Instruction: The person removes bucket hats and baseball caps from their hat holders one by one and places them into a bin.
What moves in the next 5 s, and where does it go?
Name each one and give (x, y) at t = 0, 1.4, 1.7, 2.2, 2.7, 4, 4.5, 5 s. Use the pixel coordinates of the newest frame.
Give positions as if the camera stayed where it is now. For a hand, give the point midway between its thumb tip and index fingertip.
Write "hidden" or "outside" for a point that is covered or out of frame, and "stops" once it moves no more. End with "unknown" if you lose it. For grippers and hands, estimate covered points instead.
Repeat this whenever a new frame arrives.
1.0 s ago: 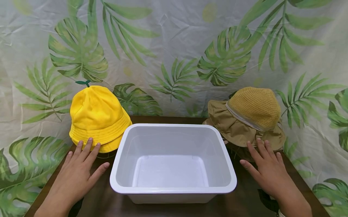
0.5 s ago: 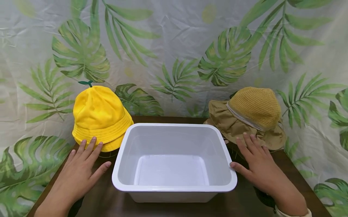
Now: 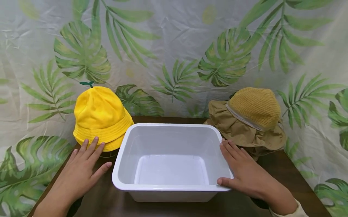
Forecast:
left hand: (111, 153) (105, 129) (104, 109) (106, 91) (107, 89) stops

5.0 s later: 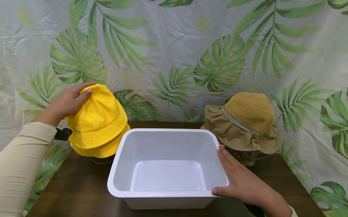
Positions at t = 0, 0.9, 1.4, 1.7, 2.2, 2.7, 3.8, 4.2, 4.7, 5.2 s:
yellow bucket hat with green sprout: (100, 117) (101, 109) (106, 107) (111, 107) (118, 109) (129, 113) (163, 155) (164, 163) (171, 171) (166, 174)

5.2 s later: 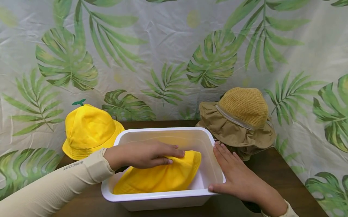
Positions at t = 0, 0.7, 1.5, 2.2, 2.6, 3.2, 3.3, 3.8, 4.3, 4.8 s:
left hand: (180, 159) (179, 165) (173, 150) (155, 128) (134, 113) (105, 104) (102, 104) (96, 103) stops

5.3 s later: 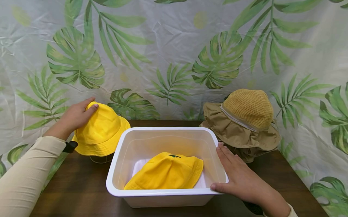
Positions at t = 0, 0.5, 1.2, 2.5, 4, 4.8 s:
yellow bucket hat with green sprout: (101, 129) (101, 128) (101, 127) (102, 125) (101, 122) (96, 115)
left hand: (100, 101) (100, 100) (101, 99) (100, 98) (94, 96) (85, 87)

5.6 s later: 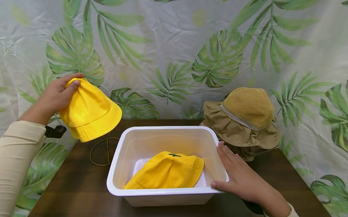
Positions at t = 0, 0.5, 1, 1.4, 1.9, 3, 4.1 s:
yellow bucket hat with green sprout: (90, 110) (88, 100) (94, 97) (106, 97) (128, 110) (158, 148) (168, 162)
left hand: (85, 77) (81, 65) (89, 61) (106, 61) (131, 73) (174, 114) (191, 140)

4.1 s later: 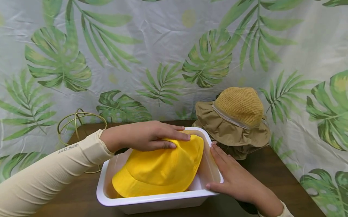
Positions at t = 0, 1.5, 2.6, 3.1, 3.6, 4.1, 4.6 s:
left hand: (183, 143) (138, 148) (121, 172) stops
right hand: (210, 163) (209, 164) (211, 164) (212, 161) (230, 132) (245, 104) (248, 93)

